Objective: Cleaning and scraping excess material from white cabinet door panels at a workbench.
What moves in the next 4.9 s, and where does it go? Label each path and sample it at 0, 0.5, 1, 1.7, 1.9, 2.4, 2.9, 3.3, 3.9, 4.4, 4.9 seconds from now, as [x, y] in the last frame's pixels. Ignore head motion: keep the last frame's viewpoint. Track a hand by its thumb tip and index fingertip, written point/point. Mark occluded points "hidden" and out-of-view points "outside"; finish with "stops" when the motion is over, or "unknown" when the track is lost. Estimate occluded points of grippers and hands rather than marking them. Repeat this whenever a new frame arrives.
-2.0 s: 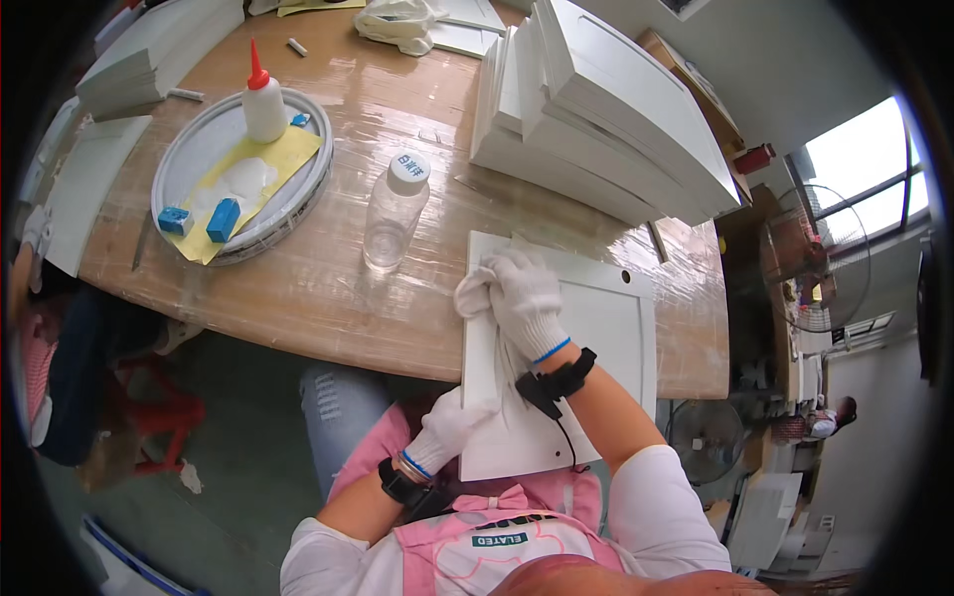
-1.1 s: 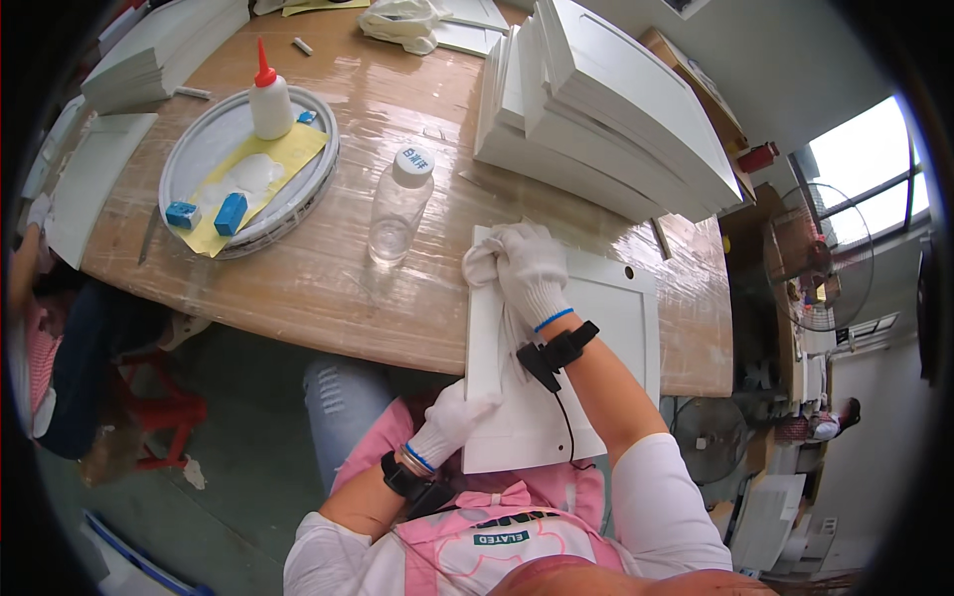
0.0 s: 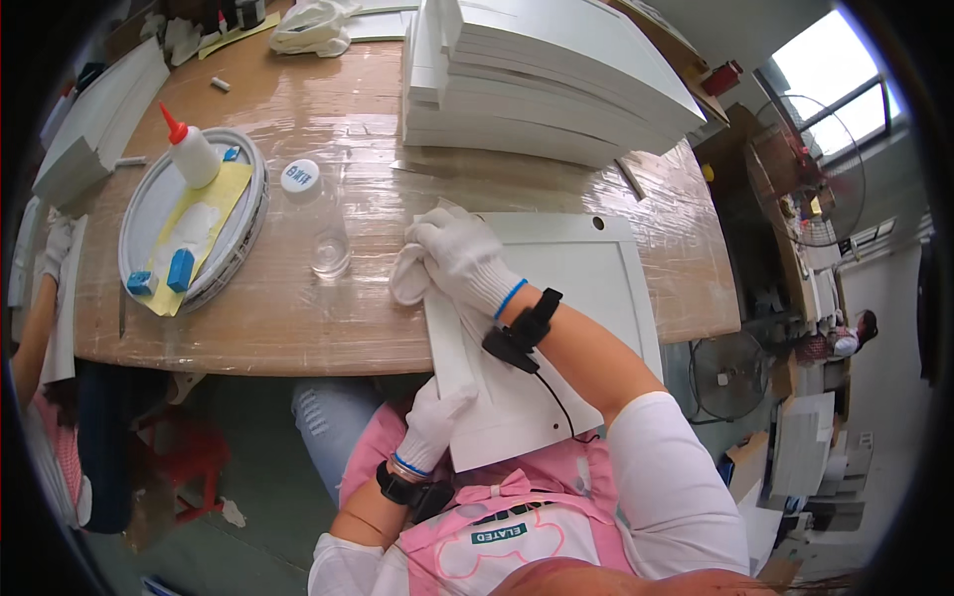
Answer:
white cabinet door panel: [540, 331] [526, 339] [511, 323] [531, 318] [526, 313] [528, 312] [533, 307] stops
white wiping cloth: [413, 276] [456, 282] [534, 210] [478, 291] [447, 446] [501, 393] [488, 381] [469, 382] [470, 382] [437, 390] [428, 367]
left hand: [469, 389]/[468, 378] [459, 392]/[460, 376] [451, 394]/[452, 375] [414, 419]/[470, 403] [386, 426]/[447, 400] [403, 421]/[463, 405] [410, 422]/[472, 405] [411, 421]/[473, 402] [410, 422]/[474, 403] [402, 423]/[467, 403] [385, 419]/[441, 396]
right hand: [430, 251]/[416, 238] [468, 264]/[467, 251] [539, 222]/[531, 203] [481, 317]/[483, 279] [497, 470]/[475, 468] [512, 450]/[493, 445] [501, 447]/[500, 438] [492, 445]/[490, 434] [494, 442]/[494, 432] [475, 436]/[461, 430] [443, 429]/[430, 411]

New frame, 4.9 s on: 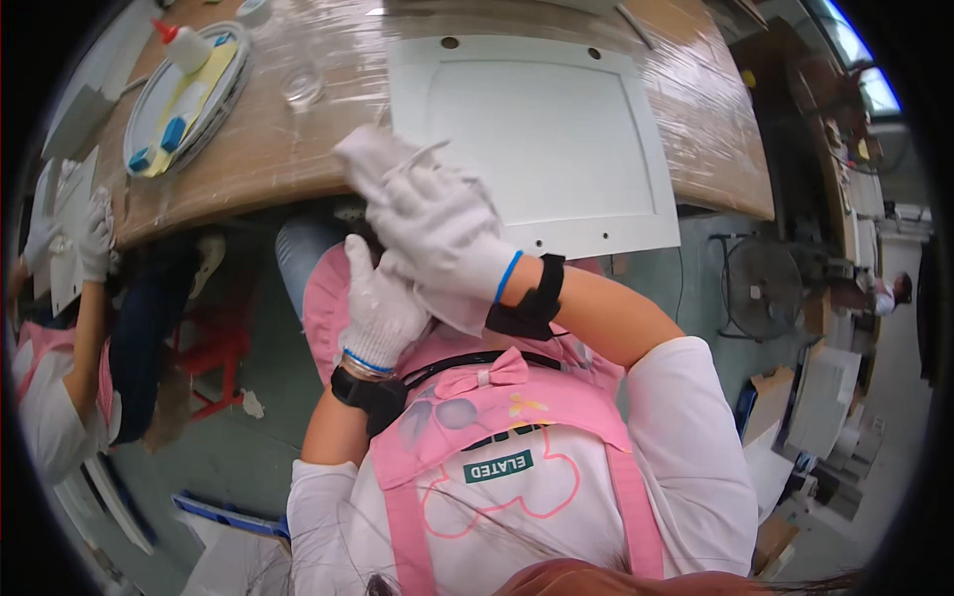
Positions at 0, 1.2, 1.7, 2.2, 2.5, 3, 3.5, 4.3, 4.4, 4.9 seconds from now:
white cabinet door panel: [529, 137] [519, 151] [538, 144] [525, 115] stops
white wiping cloth: [380, 164] [713, 190] [683, 275] [594, 291] [611, 295] [614, 316] [605, 321] [596, 330] stops
clear plastic bottle with white cap: [283, 57] [283, 57] [283, 57] [283, 57] [263, 68] [549, 156] [606, 168] [604, 153] [602, 153] [588, 162]
left hand: [349, 238]/[414, 217] [408, 222]/[423, 220] [407, 198]/[431, 199] [330, 152]/[298, 141] [283, 56]/[240, 39] [533, 186]/[553, 103] [589, 180]/[622, 130] [615, 161]/[636, 133] [612, 163]/[635, 133] [603, 178]/[625, 142]
right hand: [399, 235]/[382, 213] [712, 204]/[714, 197] [699, 253]/[690, 259] [602, 220]/[579, 228] [623, 262]/[601, 269] [628, 281]/[610, 293] [620, 294]/[605, 309] [610, 297]/[593, 307] stops

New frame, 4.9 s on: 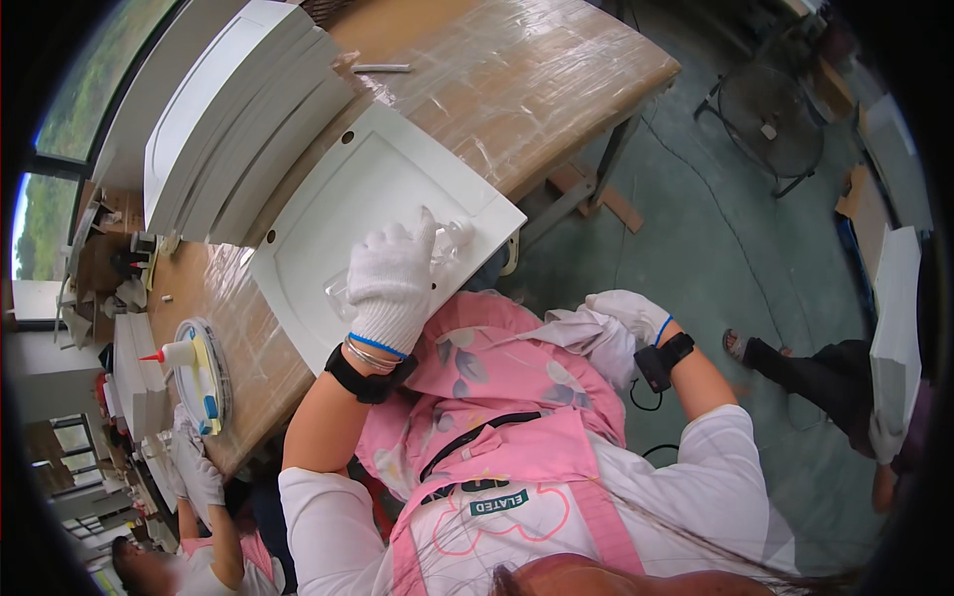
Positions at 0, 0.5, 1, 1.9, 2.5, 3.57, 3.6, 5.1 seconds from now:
white wiping cloth: [593, 338] [587, 323] [600, 286] [542, 224] [521, 252] [526, 245] stops
clear plastic bottle with white cap: [411, 259] [306, 292] [221, 354] stops
left hand: [434, 258]/[422, 211] [338, 289]/[285, 258] [236, 329]/[210, 343] [162, 432]/[143, 446] [327, 324]/[308, 299] [321, 319]/[305, 297] [322, 319]/[305, 297] [157, 248]/[166, 236]
right hand: [587, 299]/[580, 314] [588, 287]/[581, 290] [607, 242]/[600, 241] [520, 184]/[512, 153] [492, 198]/[486, 162] [492, 192]/[490, 162] [492, 192]/[490, 163] [501, 193]/[495, 157]

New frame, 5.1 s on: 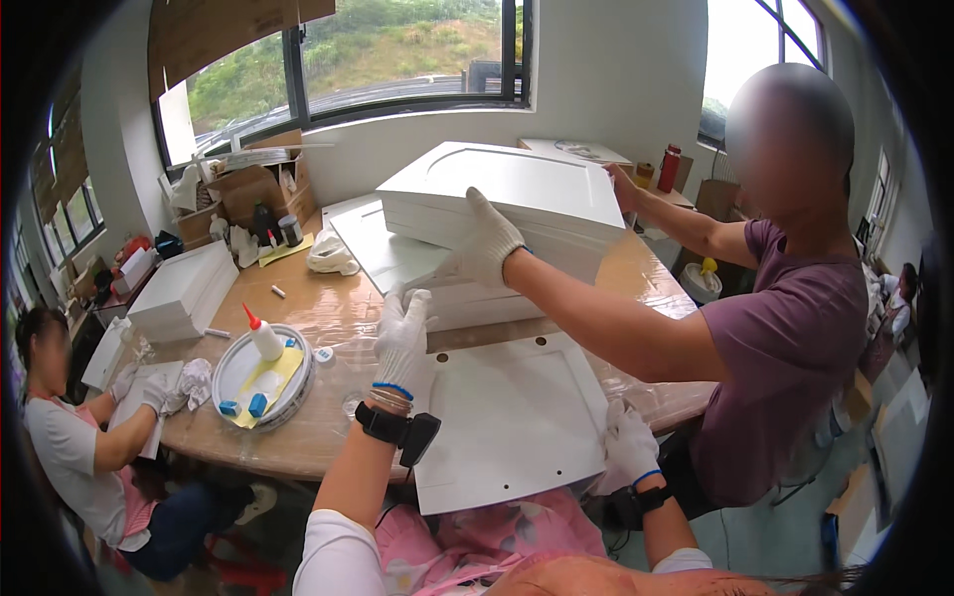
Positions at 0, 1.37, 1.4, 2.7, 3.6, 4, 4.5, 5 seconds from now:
white cabinet door panel: [510, 420] [505, 427] [502, 426] [495, 426] [503, 438] stops
white wiping cloth: [608, 477] [602, 472] [600, 472] [609, 473] [600, 435] [597, 436] [621, 464] [618, 472]
left hand: [418, 288]/[400, 282] [414, 309]/[407, 312] [426, 312]/[422, 316] [436, 407]/[422, 372] [422, 432]/[409, 400] stops
right hand: [607, 436]/[616, 412] [607, 443]/[609, 426] [607, 443]/[609, 426] [604, 436]/[613, 417] [586, 461]/[591, 455] [593, 459]/[596, 449] [607, 439]/[621, 434] [603, 441]/[619, 433]

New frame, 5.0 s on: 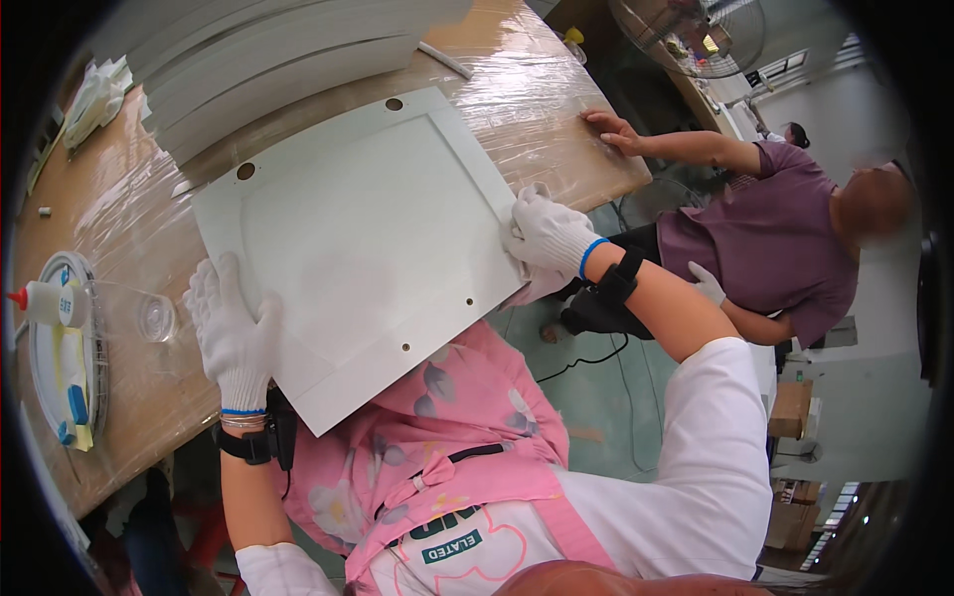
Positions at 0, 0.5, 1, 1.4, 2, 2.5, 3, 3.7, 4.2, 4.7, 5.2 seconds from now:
white wiping cloth: [537, 277] [535, 250] [542, 252] [557, 238] [539, 272] [551, 299] [408, 323] [314, 356] [281, 193] [378, 213] [554, 270]
left hand: [257, 298]/[221, 256] [260, 293]/[224, 251] [261, 293]/[225, 252] [262, 290]/[225, 251] [255, 293]/[220, 251] [255, 283]/[217, 253] [248, 274]/[225, 246] [246, 284]/[222, 253] [252, 297]/[229, 262] [250, 292]/[234, 260] [252, 330]/[231, 300]
right hand: [512, 237]/[527, 223] [520, 229]/[515, 222] [513, 226]/[513, 219] [545, 197]/[550, 192] [526, 217]/[537, 217] [567, 185]/[548, 164] [441, 343]/[413, 319] [348, 387]/[303, 346] [282, 208]/[280, 161] [379, 181]/[375, 152] [588, 247]/[587, 231]

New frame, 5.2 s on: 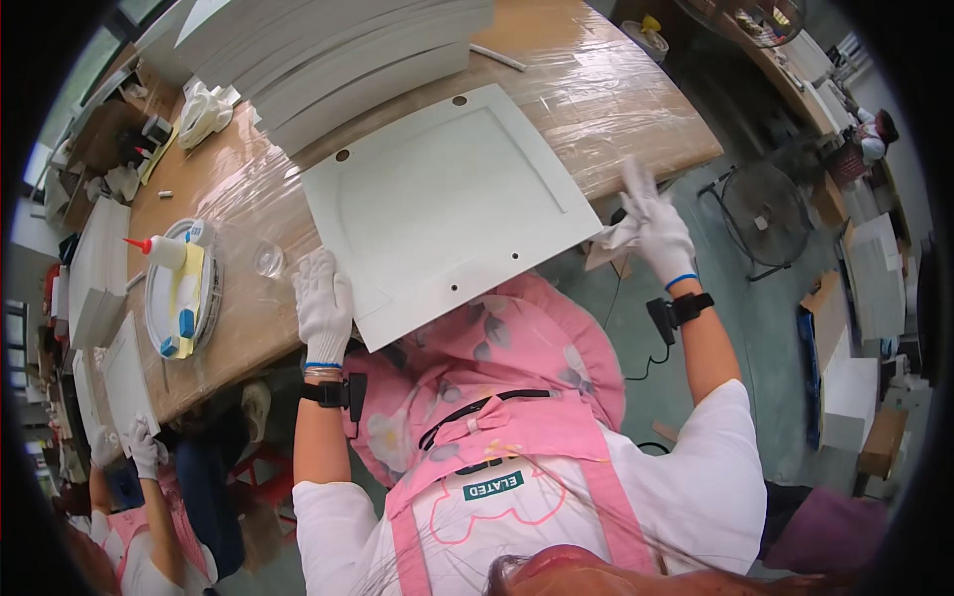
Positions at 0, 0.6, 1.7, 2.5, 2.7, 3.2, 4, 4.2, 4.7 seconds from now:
white cabinet door panel: [440, 209] [433, 262] [881, 279] [640, 33] [619, 22] [591, 10] outside stops
white wiping cloth: [614, 241] [612, 280] [706, 347] [603, 142] [588, 139] [589, 150] [542, 173] [543, 175] [485, 67]
left hand: [340, 278]/[325, 255] [353, 330]/[367, 320] [388, 259]/[424, 249] [329, 272]/[344, 266] [326, 271]/[344, 266] [320, 273]/[344, 264] [331, 267]/[354, 260] [331, 266]/[353, 259] [332, 260]/[355, 253]
right hand: [645, 218]/[644, 202] [622, 228]/[627, 247] [707, 288]/[673, 280] [628, 77]/[616, 74] [604, 73]/[593, 74] [580, 83]/[581, 100] [539, 111]/[540, 115] [550, 116]/[553, 120] outside

